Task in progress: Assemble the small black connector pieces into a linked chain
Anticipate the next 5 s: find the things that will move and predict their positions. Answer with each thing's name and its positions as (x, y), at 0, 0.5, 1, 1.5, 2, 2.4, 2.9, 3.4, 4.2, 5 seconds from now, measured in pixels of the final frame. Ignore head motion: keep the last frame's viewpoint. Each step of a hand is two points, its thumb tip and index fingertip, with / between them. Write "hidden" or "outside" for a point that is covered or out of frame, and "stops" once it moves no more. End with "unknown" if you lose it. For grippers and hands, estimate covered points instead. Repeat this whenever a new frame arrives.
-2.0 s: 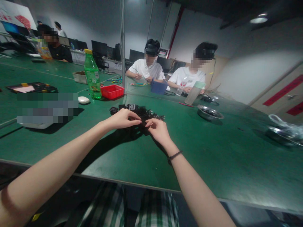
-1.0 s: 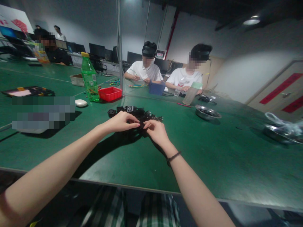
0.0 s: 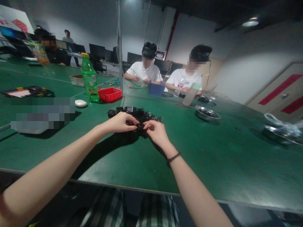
left hand: (137, 128)/(139, 126) (138, 127)/(139, 124) (138, 129)/(139, 123) (138, 129)/(140, 122) (139, 127)/(139, 124) (139, 129)/(140, 122) (140, 128)/(141, 124) (140, 128)/(141, 124) (138, 134)/(142, 121) (138, 129)/(141, 117)

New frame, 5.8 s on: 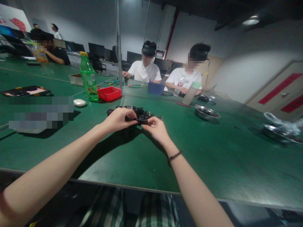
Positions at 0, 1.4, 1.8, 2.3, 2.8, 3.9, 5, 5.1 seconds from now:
small black square connector piece: (142, 121) (141, 123) (142, 124) (143, 125) (147, 124) (156, 127) stops
left hand: (137, 122)/(135, 119) (136, 126)/(135, 126) (137, 129)/(136, 127) (138, 130)/(137, 129) (138, 126)/(136, 127) (134, 123)/(134, 121) stops
right hand: (141, 126)/(147, 124) (145, 124)/(146, 121) (145, 127)/(148, 121) (147, 127)/(149, 121) (152, 125)/(152, 120) (160, 126)/(160, 120) stops

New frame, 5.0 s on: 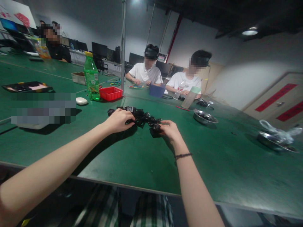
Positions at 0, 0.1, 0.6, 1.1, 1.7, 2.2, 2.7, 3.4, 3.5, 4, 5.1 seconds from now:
small black square connector piece: (155, 129) (155, 129) (155, 129) (157, 132) (158, 132) (159, 133) (162, 134) (163, 134) (163, 134) (163, 131) (164, 128)
right hand: (159, 127)/(160, 122) (158, 128)/(161, 123) (158, 127)/(160, 123) (158, 126)/(159, 123) (159, 126)/(159, 125) (160, 127)/(160, 126) (163, 128)/(162, 126) (163, 121)/(163, 126) (161, 122)/(163, 125) (158, 135)/(161, 125) (161, 133)/(163, 124)

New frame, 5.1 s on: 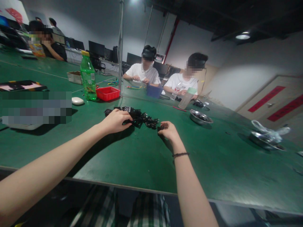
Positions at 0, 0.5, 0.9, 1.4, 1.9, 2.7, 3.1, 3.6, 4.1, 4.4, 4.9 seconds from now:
small black square connector piece: (161, 128) (161, 127) (161, 126) (161, 125) (160, 124) (153, 125) (160, 128) stops
right hand: (158, 133)/(160, 124) (159, 131)/(160, 123) (158, 130)/(159, 123) (157, 130)/(158, 122) (157, 128)/(158, 121) (149, 124)/(147, 121) (140, 129)/(138, 125) (138, 129)/(136, 125) (139, 130)/(136, 128) (140, 130)/(137, 128) (141, 126)/(137, 126)

